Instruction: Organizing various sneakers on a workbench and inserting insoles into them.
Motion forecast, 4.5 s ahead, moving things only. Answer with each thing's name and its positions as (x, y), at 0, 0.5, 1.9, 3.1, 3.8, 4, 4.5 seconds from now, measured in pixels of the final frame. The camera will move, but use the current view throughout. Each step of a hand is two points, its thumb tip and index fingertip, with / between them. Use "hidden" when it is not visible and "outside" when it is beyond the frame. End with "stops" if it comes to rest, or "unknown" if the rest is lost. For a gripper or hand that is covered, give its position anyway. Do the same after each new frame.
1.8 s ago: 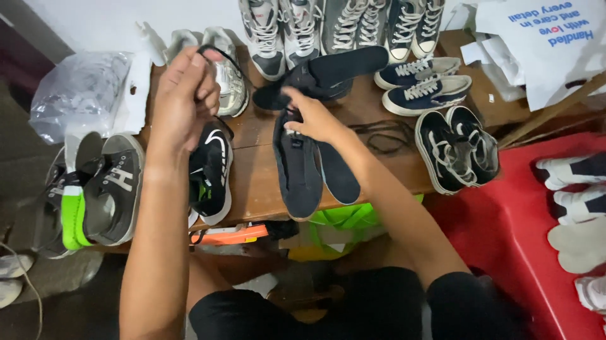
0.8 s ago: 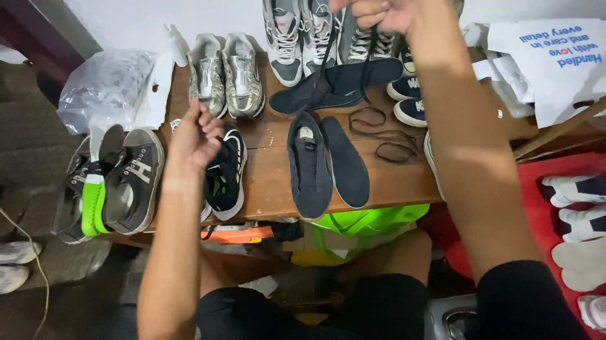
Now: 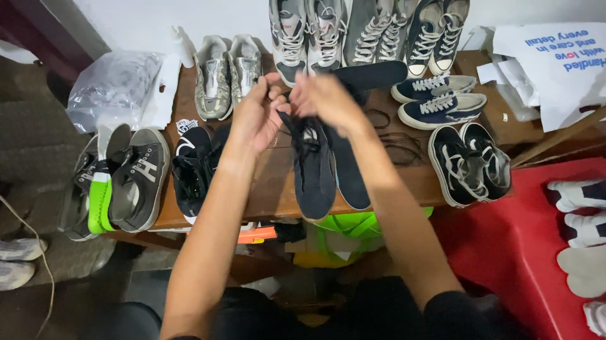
black shoelace: (289, 123) (275, 115) (305, 100) hidden (290, 96) (283, 98) (297, 105)
left hand: (263, 78)/(279, 77) (243, 67)/(253, 65) (182, 89)/(187, 91) (302, 73)/(322, 70) (255, 39)/(269, 50) (217, 37)/(233, 44) (295, 56)/(304, 84)
right hand: (296, 76)/(290, 98) (287, 141)/(283, 153) (421, 113)/(427, 91) (309, 86)/(305, 92) (288, 110)/(281, 108) (310, 118)/(307, 127) (310, 110)/(308, 117)

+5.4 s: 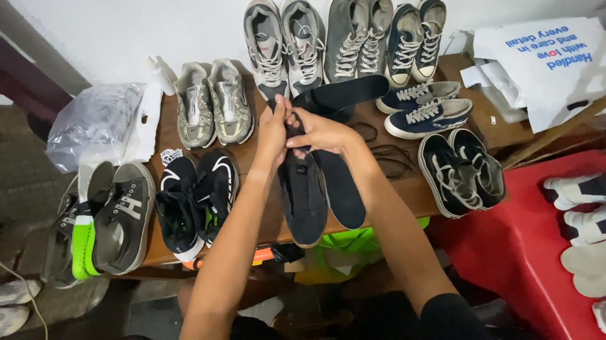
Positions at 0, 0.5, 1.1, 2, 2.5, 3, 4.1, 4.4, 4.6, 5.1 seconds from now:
black insole with blue edge: (341, 190) (341, 190) (341, 190) (341, 190) (338, 185) (337, 155) (348, 179) (348, 182) (349, 182) (353, 179)
left hand: (277, 94)/(291, 106) (284, 99)/(293, 121) (276, 117)/(288, 125) (302, 162)/(300, 161) (300, 170)/(301, 167) (291, 174)/(300, 162) (316, 175)/(327, 168) (314, 179)/(323, 172) (304, 180)/(308, 170) (304, 173)/(305, 180)
right hand: (283, 146)/(279, 116) (282, 142)/(277, 116) (293, 141)/(286, 140) (320, 105)/(326, 110) (323, 179)/(341, 150) (343, 140)/(352, 121) (366, 184)/(344, 173) (367, 181)/(339, 177) (369, 181)/(340, 177) (372, 196)/(347, 171)

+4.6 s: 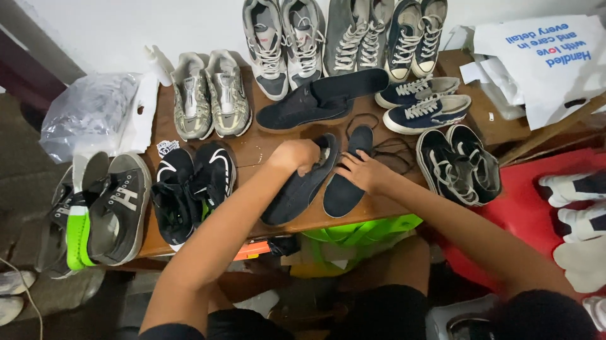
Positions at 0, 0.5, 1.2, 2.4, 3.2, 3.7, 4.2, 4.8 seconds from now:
black insole with blue edge: (347, 175) (352, 172) (344, 120) (329, 154) (324, 165) (323, 161) (314, 159) (312, 159)
left hand: (302, 174)/(306, 164) (302, 166)/(303, 174) (290, 191)/(299, 183) (281, 192)/(292, 183) stops
right hand: (366, 175)/(338, 172) (369, 190)/(345, 165) (355, 128)/(333, 122) (322, 177)/(306, 168) (336, 143)/(334, 142) (331, 161)/(332, 155) (323, 160)/(322, 151) (312, 179)/(309, 164)

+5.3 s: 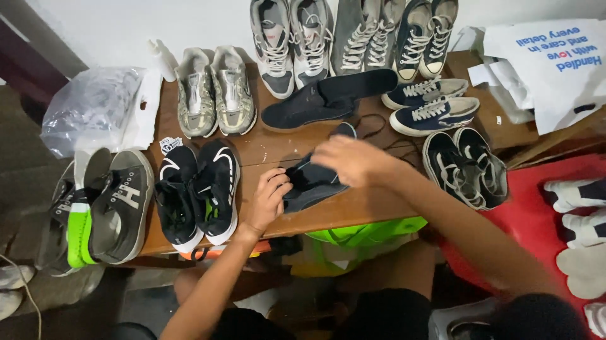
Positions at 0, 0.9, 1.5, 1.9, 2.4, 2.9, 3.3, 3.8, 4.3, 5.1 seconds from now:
black suede sneaker: (309, 188) (302, 190) (308, 191) (305, 191) (331, 188) (330, 184) (330, 185) (332, 189) (335, 186) (338, 185)
black insole with blue edge: (327, 158) (336, 162) (334, 169) (330, 170) (329, 135) (326, 132) (326, 133) (328, 138) hidden hidden
left hand: (284, 192)/(293, 183) (270, 191)/(280, 181) (268, 188)/(280, 178) (268, 189)/(281, 180) (336, 173)/(334, 153) (323, 148)/(316, 143) (314, 155)/(314, 146) (316, 154)/(327, 145) (316, 155)/(323, 157) (316, 167)/(325, 154)
right hand: (338, 173)/(314, 161) (327, 176)/(320, 167) (311, 183)/(302, 175) (348, 169)/(363, 147) (332, 123)/(331, 117) (330, 126)/(336, 122) (333, 125)/(335, 118) (334, 139)/(340, 126) (334, 161)/(336, 161) (332, 153)/(345, 155)

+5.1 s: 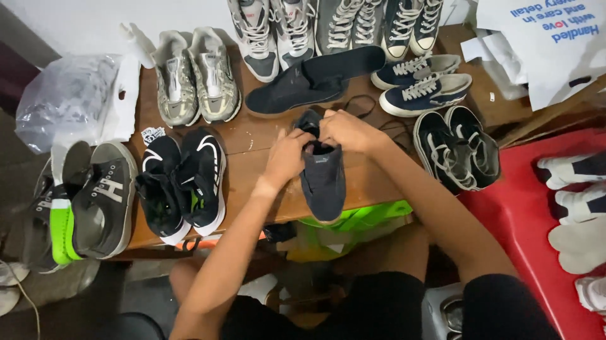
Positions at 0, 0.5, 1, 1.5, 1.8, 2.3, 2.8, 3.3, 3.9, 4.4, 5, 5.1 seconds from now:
black shoelace: (381, 124) (381, 124) (381, 124) (381, 124) (381, 124) (376, 126) (368, 127) (347, 156) (348, 125) (334, 130) (325, 138) (329, 138)
left hand: (302, 154)/(311, 140) (304, 152)/(305, 158) (304, 151)/(306, 143) (305, 142)/(307, 134) (297, 137)/(293, 119) (279, 150)/(274, 131) (311, 132)/(316, 113) (329, 124)/(333, 136) (315, 121)/(315, 119) (302, 137)/(305, 141) (256, 148)/(261, 152) (262, 146)/(269, 148)
right hand: (319, 139)/(332, 140) (324, 164)/(321, 149) (314, 133)/(314, 138) (324, 130)/(318, 122) (324, 123)/(319, 114) (390, 146)/(392, 135) (375, 125)/(373, 118) (345, 121)/(337, 121) (337, 131)/(327, 126) (359, 106)/(349, 109) (399, 117)/(388, 123) (385, 126)/(398, 128)

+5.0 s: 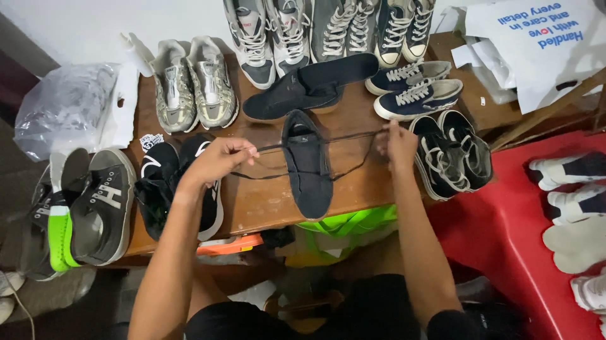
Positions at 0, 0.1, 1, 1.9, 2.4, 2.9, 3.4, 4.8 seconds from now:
black shoelace: (322, 141) (326, 141) (307, 141) (272, 143) (358, 144) (291, 138) (360, 141) (364, 151)
left hand: (255, 152)/(259, 155) (260, 150)/(267, 152) (227, 157)/(227, 170) (98, 166)/(102, 181) (257, 148)/(259, 157) (248, 148)/(244, 163) (184, 124)/(186, 141) (296, 188)/(305, 179)
right hand: (393, 121)/(383, 127) (380, 129)/(393, 131) (371, 111)/(353, 117) (400, 117)/(383, 119) (281, 133)/(267, 128) (319, 121)/(327, 137) (354, 108)/(358, 123) (311, 189)/(312, 189)

